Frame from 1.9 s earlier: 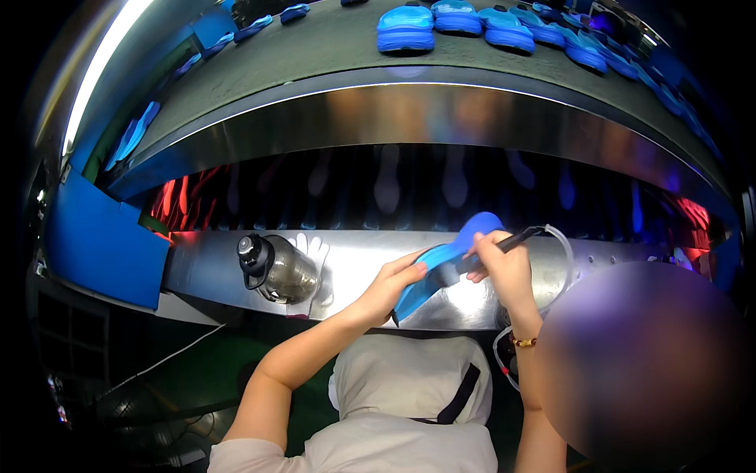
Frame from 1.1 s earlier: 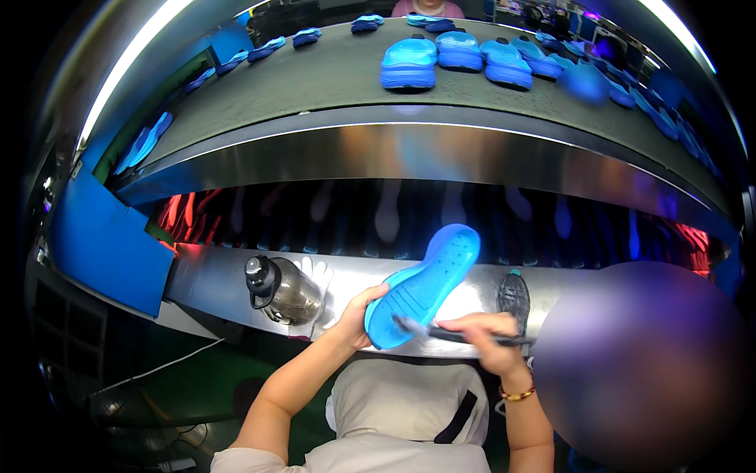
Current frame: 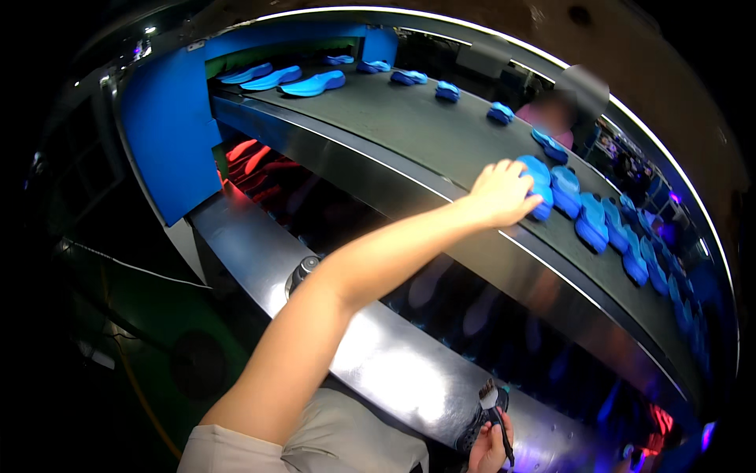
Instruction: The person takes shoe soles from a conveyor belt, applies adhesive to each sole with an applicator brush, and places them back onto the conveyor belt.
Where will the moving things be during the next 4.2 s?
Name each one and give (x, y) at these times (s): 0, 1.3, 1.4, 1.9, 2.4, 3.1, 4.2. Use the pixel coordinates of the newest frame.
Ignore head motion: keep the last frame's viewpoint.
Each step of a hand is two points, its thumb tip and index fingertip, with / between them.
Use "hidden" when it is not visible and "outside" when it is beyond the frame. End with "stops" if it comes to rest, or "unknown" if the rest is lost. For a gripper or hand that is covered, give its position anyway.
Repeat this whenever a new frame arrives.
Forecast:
black adhesive brush with hose: (497, 417) (458, 397) (443, 417) (471, 428) (477, 424) (479, 423) (491, 449)
blue shoe sole: (534, 187) (436, 379) (432, 369) (437, 393) (445, 361) (479, 341) (454, 411)
left hand: (540, 202)/(525, 188) (420, 355)/(451, 370) (409, 339)/(450, 363) (422, 344)/(462, 371) (412, 325)/(472, 358) (432, 356)/(477, 361) (455, 387)/(455, 404)
right hand: (498, 424)/(497, 411) (452, 392)/(462, 382) (436, 415)/(444, 407) (452, 427)/(460, 411) (466, 429)/(471, 418) (482, 429)/(482, 415) (482, 460)/(482, 449)

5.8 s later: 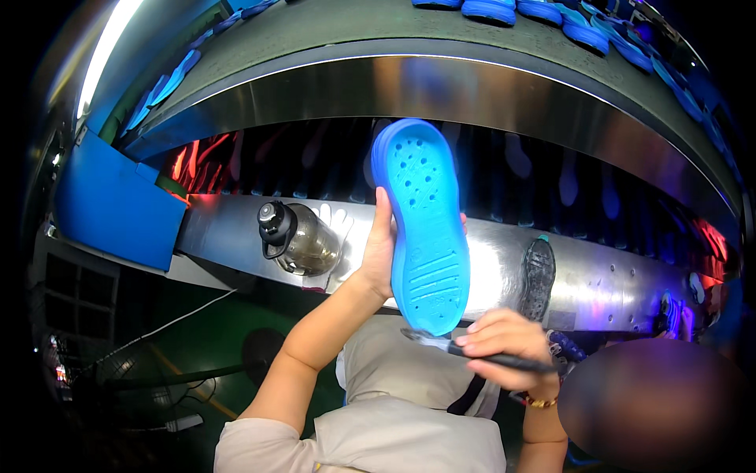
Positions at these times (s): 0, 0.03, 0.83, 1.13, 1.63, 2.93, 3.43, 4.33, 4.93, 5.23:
black adhesive brush with hose: (482, 354) (493, 346) (501, 310) (474, 341) (502, 335) (527, 293) (530, 297) (540, 291) (469, 306) (526, 290)
blue shoe sole: (423, 227) (423, 225) (470, 194) (477, 194) (475, 283) (293, 88) (194, 56) stops
blue shoe sole: (437, 4) (437, 4) (437, 4) (437, 4) (437, 4) (437, 4) (437, 4) (378, 243) (430, 254) (446, 280)
left hand: (375, 187)/(453, 196) (374, 184)/(453, 193) (405, 203)/(461, 196) (410, 194)/(467, 202) (452, 256)/(470, 273) (199, 121)/(271, 69) outside (362, 254)/(411, 246) (396, 235)/(455, 240) (411, 245)/(480, 265)
right hand: (476, 355)/(475, 343) (481, 355)/(480, 343) (487, 317)/(493, 299) (461, 348)/(461, 334) (488, 342)/(479, 331) (535, 294)/(529, 282) (535, 298)/(530, 288) (542, 293)/(540, 279) (460, 307)/(458, 294) (506, 292)/(505, 273)

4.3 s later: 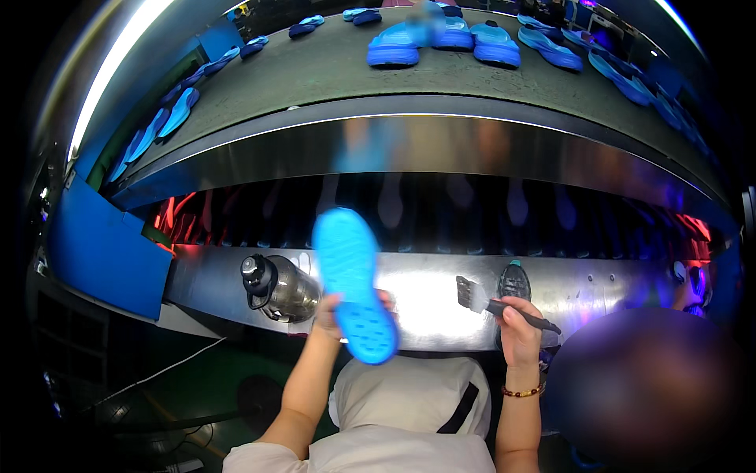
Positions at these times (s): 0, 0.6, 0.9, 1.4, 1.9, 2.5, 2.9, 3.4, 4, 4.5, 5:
black adhesive brush with hose: (506, 310) (435, 333) (481, 311) (466, 360) (465, 349) (478, 363) (485, 354) (509, 349) (469, 320) (460, 384) (474, 350)
blue shoe sole: (353, 285) (405, 291) (421, 314) (402, 292) (376, 261) (456, 254) (463, 317) (435, 312) (423, 307) (400, 289) (400, 270)
left hand: (333, 296)/(379, 285) (365, 277)/(420, 275) (377, 284)/(443, 295) (347, 274)/(430, 276) (310, 258)/(397, 243) (389, 281)/(431, 269) (426, 305)/(450, 313) (393, 294)/(421, 300) (375, 269)/(436, 270) (341, 254)/(411, 246) (337, 234)/(409, 229)
right hand: (507, 312)/(504, 299) (427, 335)/(423, 323) (462, 316)/(459, 298) (451, 373)/(440, 357) (455, 359)/(450, 342) (467, 371)/(461, 351) (475, 367)/(466, 353) (496, 358)/(487, 345) (454, 326)/(453, 312) (441, 387)/(435, 375) (475, 357)/(472, 344)

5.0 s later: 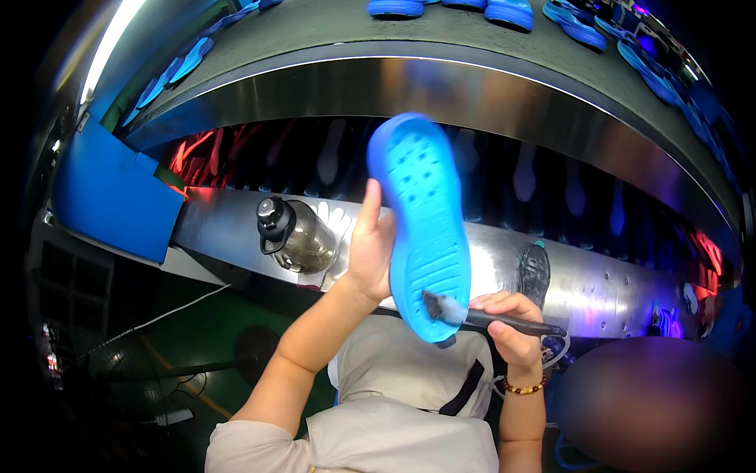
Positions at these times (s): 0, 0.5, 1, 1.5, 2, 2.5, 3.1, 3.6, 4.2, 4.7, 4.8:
black adhesive brush with hose: (490, 319) (484, 328) (490, 334) (528, 341) (528, 273) (526, 294) (532, 286) (552, 296) (513, 264) (519, 288) (505, 303)
blue shoe sole: (422, 228) (457, 209) (486, 273) (466, 308) (472, 272) (351, 147) (205, 51) stops
blue shoe sole: (396, 6) (396, 6) (396, 6) (396, 6) (396, 6) (396, 6) outside (314, 77) (465, 293) (449, 290) (459, 292)
left hand: (365, 180)/(440, 186) (410, 215)/(449, 210) (455, 250)/(481, 261) (459, 286)/(471, 291) (439, 252)/(468, 264) (270, 164)/(328, 137) (384, 13)/(362, 4) (286, 168)/(303, 119) (430, 254)/(483, 270) (409, 244)/(468, 259) (419, 243)/(482, 264)
right hand: (490, 327)/(489, 313) (472, 335)/(470, 321) (479, 339)/(471, 328) (511, 347)/(499, 338) (520, 277)/(515, 268) (548, 294)/(538, 285) (535, 285)/(530, 271) (551, 300)/(551, 285) (499, 262)/(500, 251) (503, 290)/(504, 271) (485, 301)/(486, 280)

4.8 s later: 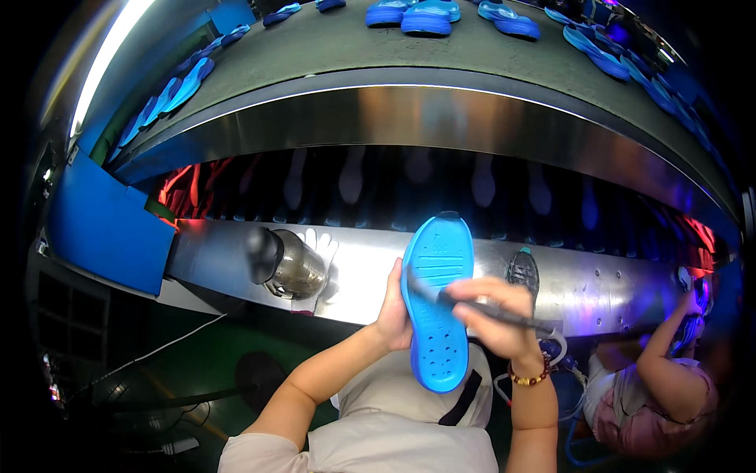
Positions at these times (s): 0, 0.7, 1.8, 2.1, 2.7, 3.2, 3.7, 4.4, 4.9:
black adhesive brush with hose: (482, 307) (482, 364) (499, 362) (514, 356) (510, 362) (448, 383) (475, 347) (481, 343) (475, 355)
blue shoe sole: (438, 302) (391, 247) (475, 298) (454, 306) (405, 277) (402, 280) (399, 270) (452, 216) (469, 214)
left hand: (396, 257)/(461, 272) (317, 238)/(417, 222) (437, 285)/(463, 294) (430, 288)/(450, 302) (356, 240)/(397, 243) (355, 241)/(421, 246) (333, 229)/(419, 226) (390, 244)/(437, 225) (398, 231)/(449, 227)
right hand: (462, 308)/(461, 287) (468, 375)/(464, 362) (478, 372)/(467, 360) (496, 365)/(485, 353) (494, 370)/(491, 350) (439, 381)/(434, 373) (471, 354)/(469, 337) (469, 351)/(475, 332) (466, 364)/(464, 349)

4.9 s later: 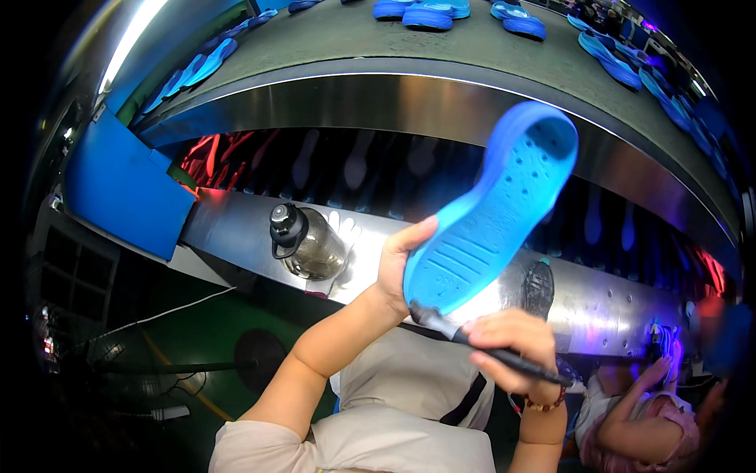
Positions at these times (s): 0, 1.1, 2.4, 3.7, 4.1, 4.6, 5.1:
black adhesive brush with hose: (484, 345) (518, 330) (533, 317) (544, 320) (565, 330) (589, 346) (521, 271)
blue shoe sole: (491, 213) (479, 286) (384, 142) hidden hidden hidden hidden
blue shoe sole: (391, 8) (391, 8) (391, 8) (391, 8) (523, 57) (482, 257) (469, 301)
blue shoe sole: (433, 13) (433, 13) (433, 13) (602, 68) (619, 83) stops
left hand: (424, 221)/(472, 223) (462, 275)/(476, 281) (296, 166)/(353, 139) (586, 75)/(585, 63) (552, 72)/(536, 61) (452, 258)/(503, 264) (437, 270)/(492, 285)
right hand: (475, 354)/(475, 339) (490, 326)/(491, 316) (556, 310)/(531, 307) (551, 317)/(543, 310) (563, 330)/(564, 316) (590, 352)/(592, 332) (510, 273)/(509, 262)

